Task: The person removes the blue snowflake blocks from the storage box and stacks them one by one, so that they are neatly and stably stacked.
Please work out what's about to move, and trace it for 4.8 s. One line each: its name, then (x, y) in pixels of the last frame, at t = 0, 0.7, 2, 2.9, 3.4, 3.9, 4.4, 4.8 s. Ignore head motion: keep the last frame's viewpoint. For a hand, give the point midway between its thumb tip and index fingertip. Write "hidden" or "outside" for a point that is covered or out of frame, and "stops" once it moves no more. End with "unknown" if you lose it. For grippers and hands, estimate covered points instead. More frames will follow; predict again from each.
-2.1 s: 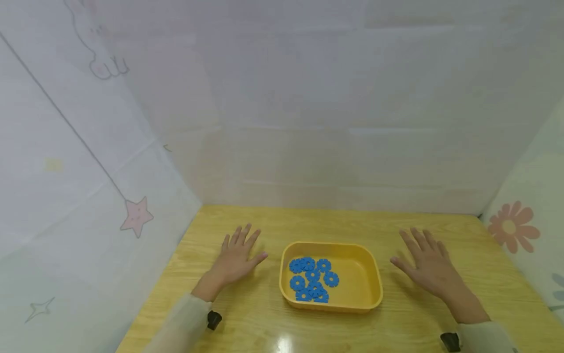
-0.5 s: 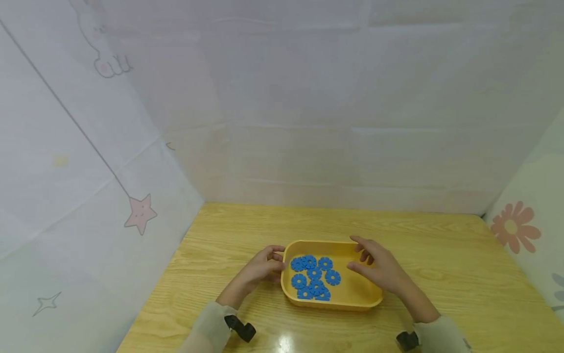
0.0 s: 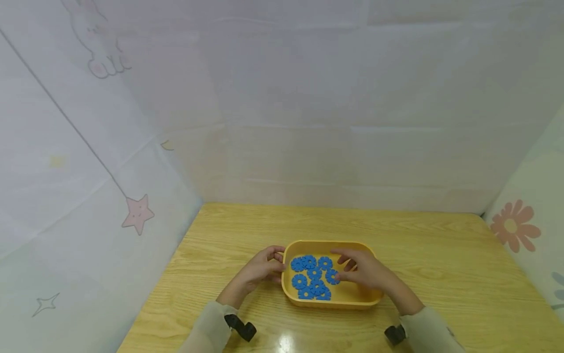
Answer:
blue snowflake block: (332, 277) (332, 277) (332, 279) (331, 275) (347, 256) (381, 252) (395, 253) (400, 257)
right hand: (326, 264) (325, 279) (323, 281) (323, 277) (340, 259) (373, 254) (388, 255) (392, 258)

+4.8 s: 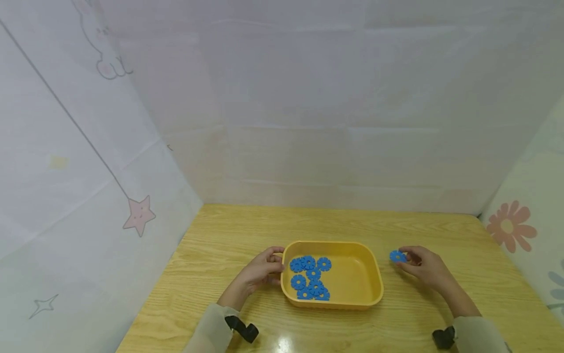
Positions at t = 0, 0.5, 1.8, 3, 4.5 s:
right hand: (390, 258) (391, 262) (355, 248) (323, 258) (318, 269)

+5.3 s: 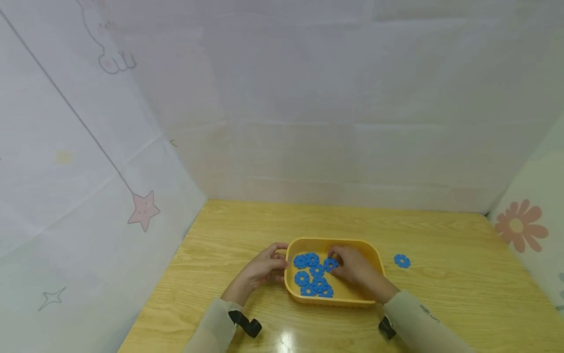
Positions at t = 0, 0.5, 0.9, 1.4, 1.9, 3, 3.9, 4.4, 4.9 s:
blue snowflake block: (330, 265) (332, 264) (332, 265) (334, 263) (350, 254) (398, 249) (404, 257) stops
right hand: (322, 266) (323, 266) (324, 268) (326, 266) (341, 258) (390, 249) (396, 259) stops

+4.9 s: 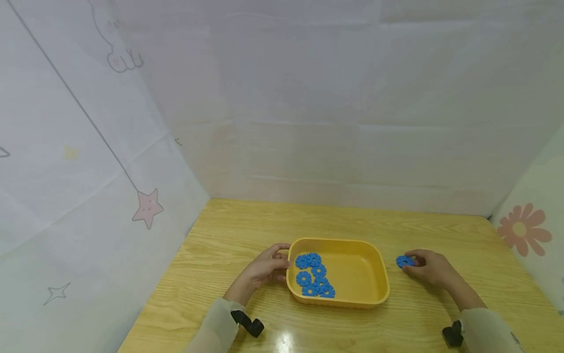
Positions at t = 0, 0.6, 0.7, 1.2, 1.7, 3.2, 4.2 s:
right hand: (397, 263) (396, 263) (396, 263) (396, 263) (392, 250) (326, 265) (316, 284)

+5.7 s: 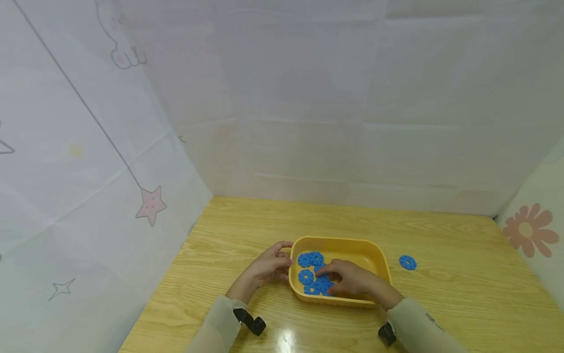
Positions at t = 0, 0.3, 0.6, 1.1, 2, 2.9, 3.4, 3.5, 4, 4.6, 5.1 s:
blue snowflake block: (323, 282) (324, 282) (325, 282) (325, 282) (325, 282) (331, 268) (352, 257) (358, 256) (384, 254) (409, 254) (412, 258)
right hand: (314, 285) (315, 286) (316, 285) (315, 286) (315, 285) (323, 271) (344, 259) (350, 258) (378, 256) (403, 257) (406, 259)

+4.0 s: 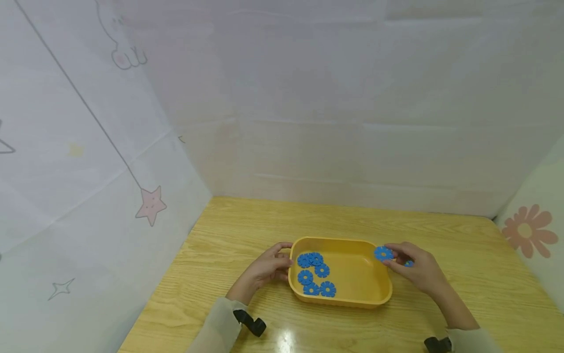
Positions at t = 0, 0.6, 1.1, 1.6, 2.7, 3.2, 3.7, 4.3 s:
blue snowflake block: (383, 254) (408, 254) (412, 258) (410, 261) (407, 261) (407, 262) (407, 262) hidden
right hand: (377, 256) (402, 257) (405, 259) (403, 262) (401, 263) (401, 264) (401, 261) (369, 248)

